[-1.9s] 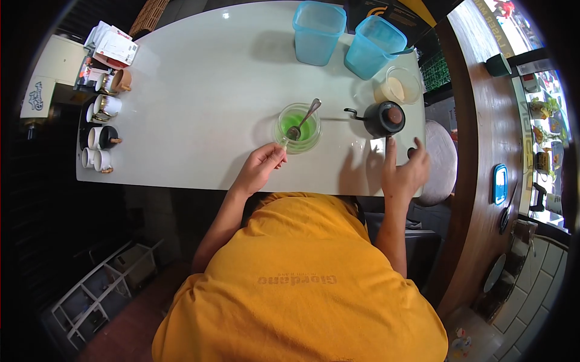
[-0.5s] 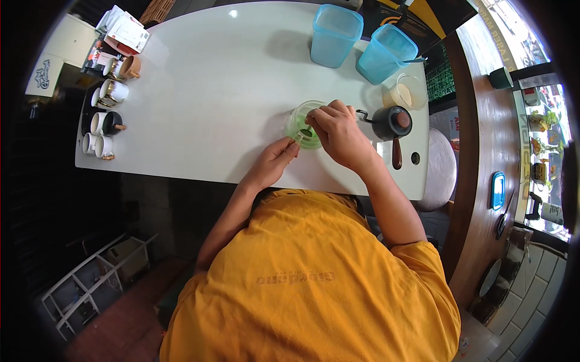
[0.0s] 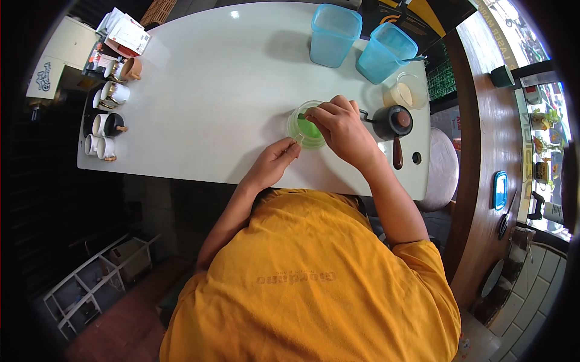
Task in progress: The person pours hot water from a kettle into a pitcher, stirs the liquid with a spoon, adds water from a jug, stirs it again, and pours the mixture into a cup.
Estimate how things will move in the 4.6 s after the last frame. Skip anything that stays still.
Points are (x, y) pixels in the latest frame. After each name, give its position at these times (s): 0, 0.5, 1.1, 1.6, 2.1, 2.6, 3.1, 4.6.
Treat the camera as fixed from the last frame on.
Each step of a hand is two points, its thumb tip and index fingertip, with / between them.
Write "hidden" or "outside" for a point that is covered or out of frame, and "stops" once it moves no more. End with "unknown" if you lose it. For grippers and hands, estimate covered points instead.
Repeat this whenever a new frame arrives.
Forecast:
metal spoon: (304, 117) (315, 130) (321, 125) (326, 133) (328, 135) (317, 130) (326, 139) (318, 129)
left hand: (296, 147)/(296, 159) (300, 148)/(298, 159) (301, 152)/(299, 156) (305, 156)/(300, 155) stops
right hand: (316, 123)/(311, 116) (318, 123)/(321, 123) (329, 128)/(327, 124) (334, 131)/(332, 127) (334, 130)/(337, 131) (328, 136)/(323, 130) (335, 133)/(336, 133) (327, 135)/(324, 128)

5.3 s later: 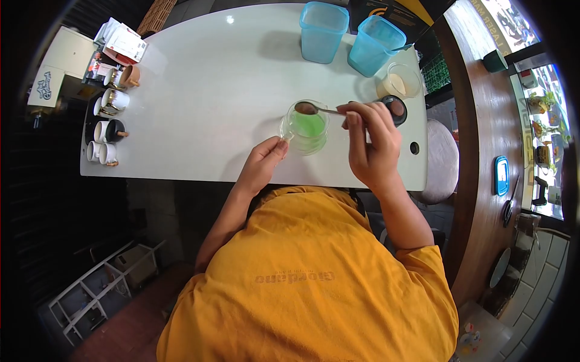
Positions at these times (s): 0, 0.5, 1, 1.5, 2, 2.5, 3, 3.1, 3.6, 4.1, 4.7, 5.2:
small glass pitcher: (305, 128) (303, 121) (310, 121) (303, 124) (298, 126) (277, 139) (297, 156) (313, 167) (409, 282) (407, 303) (381, 267) (341, 277)
metal spoon: (326, 110) (325, 125) (345, 132) (368, 150) stops
large translucent plastic jug with flower print: (480, 335) (480, 335) (480, 335) (480, 335) (480, 335) (480, 335) (480, 335) (480, 335) (480, 335) (477, 338) (477, 342) (450, 325)
left hand: (285, 144)/(285, 156) (282, 139)/(282, 154) (287, 140)/(286, 155) (278, 142)/(279, 155) (267, 144)/(263, 158) (245, 156)/(241, 168) (260, 168)/(253, 180) (273, 179)/(266, 189) (381, 285)/(369, 289) (383, 307)/(371, 310) (342, 274)/(330, 279) (299, 287)/(296, 288)
right hand: (351, 115)/(345, 112) (342, 151)/(344, 139) (368, 156)/(365, 148) (380, 171)/(380, 165) (376, 167)/(378, 166) (371, 169)/(376, 168) (380, 181)/(386, 178) (396, 203)/(401, 201) outside outside unknown

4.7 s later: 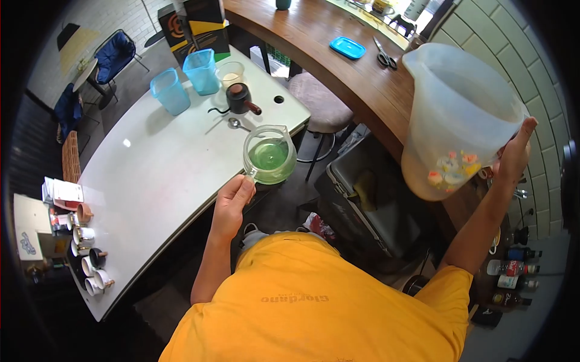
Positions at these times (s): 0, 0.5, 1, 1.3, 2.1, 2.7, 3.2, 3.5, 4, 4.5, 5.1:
small glass pitcher: (270, 155) (237, 175) (234, 183) (232, 183) (230, 178) (236, 176) (239, 176) (244, 176) (248, 176) (253, 176) (258, 176)
large translucent plastic jug with flower print: (458, 125) (387, 133) (358, 130) (347, 129) (340, 126) (339, 126) (339, 126) (341, 127) (344, 129) (346, 130) (346, 134)
left hand: (248, 180)/(251, 195) (219, 204)/(227, 214) (217, 214)/(227, 224) (217, 214)/(226, 225) (218, 209)/(228, 218) (224, 206)/(232, 217) (228, 205)/(238, 213) (232, 205)/(241, 214) unknown
right hand: (534, 120)/(505, 117) (499, 92)/(456, 92) (450, 52)/(418, 82) (434, 44)/(409, 84) (408, 37)/(405, 84) (401, 39)/(403, 86) (401, 48)/(417, 89) (402, 50)/(416, 90) (404, 51)/(420, 93) (406, 54)/(421, 96) (404, 61)/(420, 101)

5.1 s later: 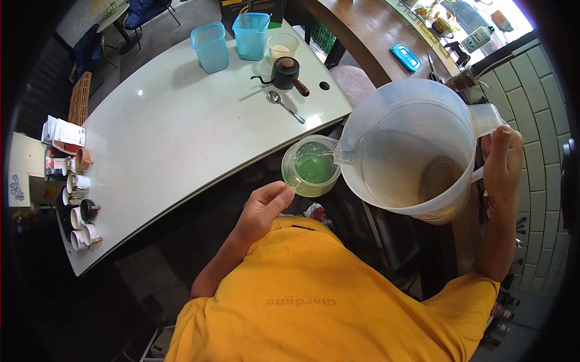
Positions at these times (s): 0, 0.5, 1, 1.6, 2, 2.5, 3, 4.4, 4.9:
small glass pitcher: (312, 166) (309, 168) (312, 170) (322, 170) (328, 170) (332, 171) (336, 174) (335, 170) (336, 169)
large translucent plastic jug with flower print: (411, 150) (411, 155) (414, 160) (421, 165) (425, 168) (429, 173) hidden hidden (429, 180)
left hand: (289, 192)/(291, 205) (289, 194)/(291, 207) (293, 196)/(295, 208) (300, 195)/(303, 206) (307, 194)/(308, 206) (311, 193)/(311, 206) (314, 196)/(313, 209) (313, 191)/(309, 205) unknown
right hand: (501, 120)/(492, 151) (505, 126)/(493, 157) (506, 135)/(493, 164) (508, 145)/(496, 170) (511, 149)/(498, 175) (513, 158)/(500, 182) unknown

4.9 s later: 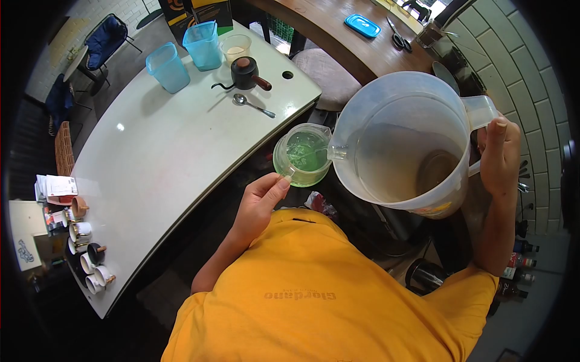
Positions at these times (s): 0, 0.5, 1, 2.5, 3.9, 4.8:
small glass pitcher: (305, 155) (306, 153) hidden (285, 149) hidden (299, 150)
large translucent plastic jug with flower print: (404, 144) (406, 143) (409, 142) (386, 142) (394, 140) (397, 147)
right hand: (495, 114)/(487, 143) (496, 112)/(488, 144) (498, 113)/(487, 143) (481, 104)/(469, 132) (483, 105)/(473, 133) (485, 115)/(476, 142)

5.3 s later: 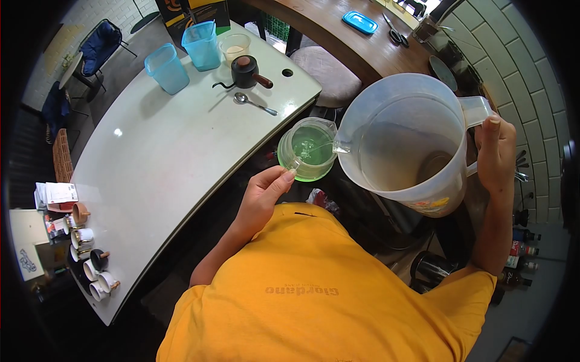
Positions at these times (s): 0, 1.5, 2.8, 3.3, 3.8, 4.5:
small glass pitcher: hidden (328, 156) (395, 160) (389, 160) (378, 151) (244, 148)
large translucent plastic jug with flower print: hidden (418, 154) (487, 149) (481, 112) (473, 100) (474, 100)

